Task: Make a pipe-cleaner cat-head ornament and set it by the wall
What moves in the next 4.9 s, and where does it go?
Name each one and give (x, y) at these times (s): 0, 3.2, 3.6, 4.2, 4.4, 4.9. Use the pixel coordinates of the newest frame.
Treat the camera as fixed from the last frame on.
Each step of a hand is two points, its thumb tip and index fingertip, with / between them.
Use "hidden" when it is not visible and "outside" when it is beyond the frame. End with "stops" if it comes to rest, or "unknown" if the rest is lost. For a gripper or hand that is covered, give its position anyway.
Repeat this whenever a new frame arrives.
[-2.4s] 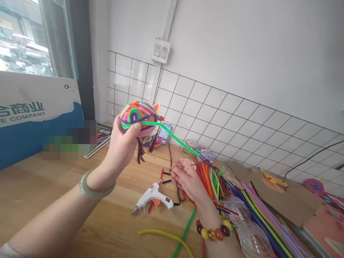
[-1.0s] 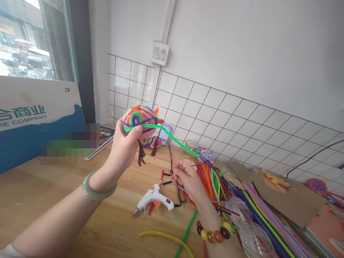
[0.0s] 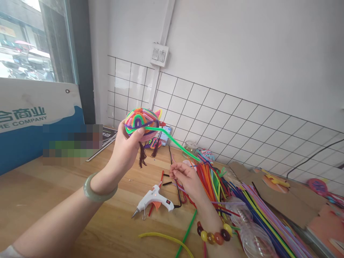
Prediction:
multicolored pipe-cleaner cat head: (142, 124) hidden (146, 128) (146, 128) (148, 130) (156, 134)
green pipe cleaner: (170, 137) hidden (172, 139) (172, 139) (173, 141) (178, 152)
right hand: (173, 170)/(171, 168) (177, 171)/(179, 165) (177, 169)/(179, 166) (173, 171)/(174, 166) (167, 177)/(167, 178) (156, 206)/(163, 202)

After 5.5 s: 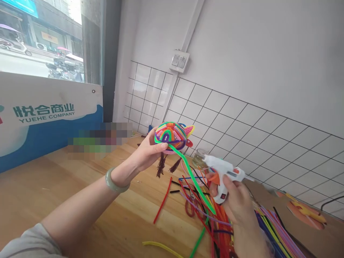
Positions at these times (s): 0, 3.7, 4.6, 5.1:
multicolored pipe-cleaner cat head: (170, 138) (175, 143) (173, 140) (163, 129)
green pipe cleaner: (189, 168) (189, 178) (186, 176) (183, 161)
white hot glue gun: (223, 172) hidden (258, 179) (189, 184)
left hand: (170, 144)/(171, 128) (171, 155)/(173, 130) (168, 147)/(174, 130) (154, 126)/(166, 124)

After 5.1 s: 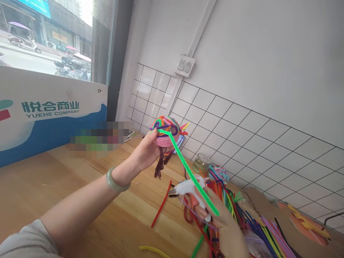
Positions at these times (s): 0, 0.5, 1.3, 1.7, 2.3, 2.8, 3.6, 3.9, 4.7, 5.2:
multicolored pipe-cleaner cat head: (167, 132) (175, 146) (188, 169) (190, 170) (191, 171) (191, 171) (190, 171) stops
green pipe cleaner: (185, 165) (190, 171) (196, 182) (196, 181) (197, 181) (196, 181) (195, 180) stops
white hot glue gun: (189, 188) (161, 203) (165, 203) stops
right hand: (193, 186)/(189, 196) (166, 193)/(171, 205) (201, 186)/(197, 186) (200, 184)/(198, 187) (201, 185)/(199, 189) (201, 184)/(199, 188) (201, 184)/(199, 187) stops

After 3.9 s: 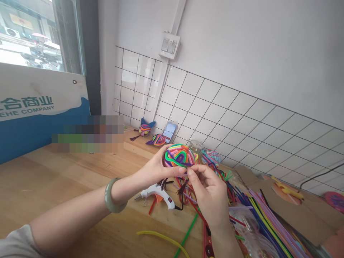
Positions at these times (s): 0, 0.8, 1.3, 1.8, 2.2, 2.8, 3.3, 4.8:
green pipe cleaner: (184, 166) (183, 166) (183, 165) (184, 168) (181, 163) (179, 162) (174, 161) (185, 188)
left hand: (187, 170)/(181, 148) (187, 171)/(180, 149) (187, 170)/(180, 148) (184, 163)/(181, 148) (186, 166)/(180, 148) (185, 165)/(180, 149) (186, 167)/(177, 149) (186, 176)/(178, 151)

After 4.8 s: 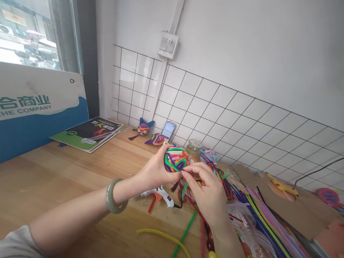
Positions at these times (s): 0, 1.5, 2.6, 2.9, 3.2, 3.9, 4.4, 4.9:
multicolored pipe-cleaner cat head: (176, 159) (173, 156) (172, 153) (172, 153) (173, 154) (174, 157) (173, 156) (171, 152)
green pipe cleaner: (184, 186) (190, 176) (191, 173) (191, 173) (191, 172) (181, 161) (179, 159) (178, 158)
left hand: (185, 175)/(177, 149) (182, 158)/(183, 152) (176, 151)/(181, 152) (176, 150)/(181, 149) (179, 153)/(182, 151) stops
right hand: (185, 171)/(184, 174) (211, 164)/(210, 162) (203, 166)/(205, 162) (202, 165)/(205, 158) (193, 168)/(191, 163) (190, 173)/(181, 163) (188, 173)/(179, 160) (186, 174)/(177, 159)

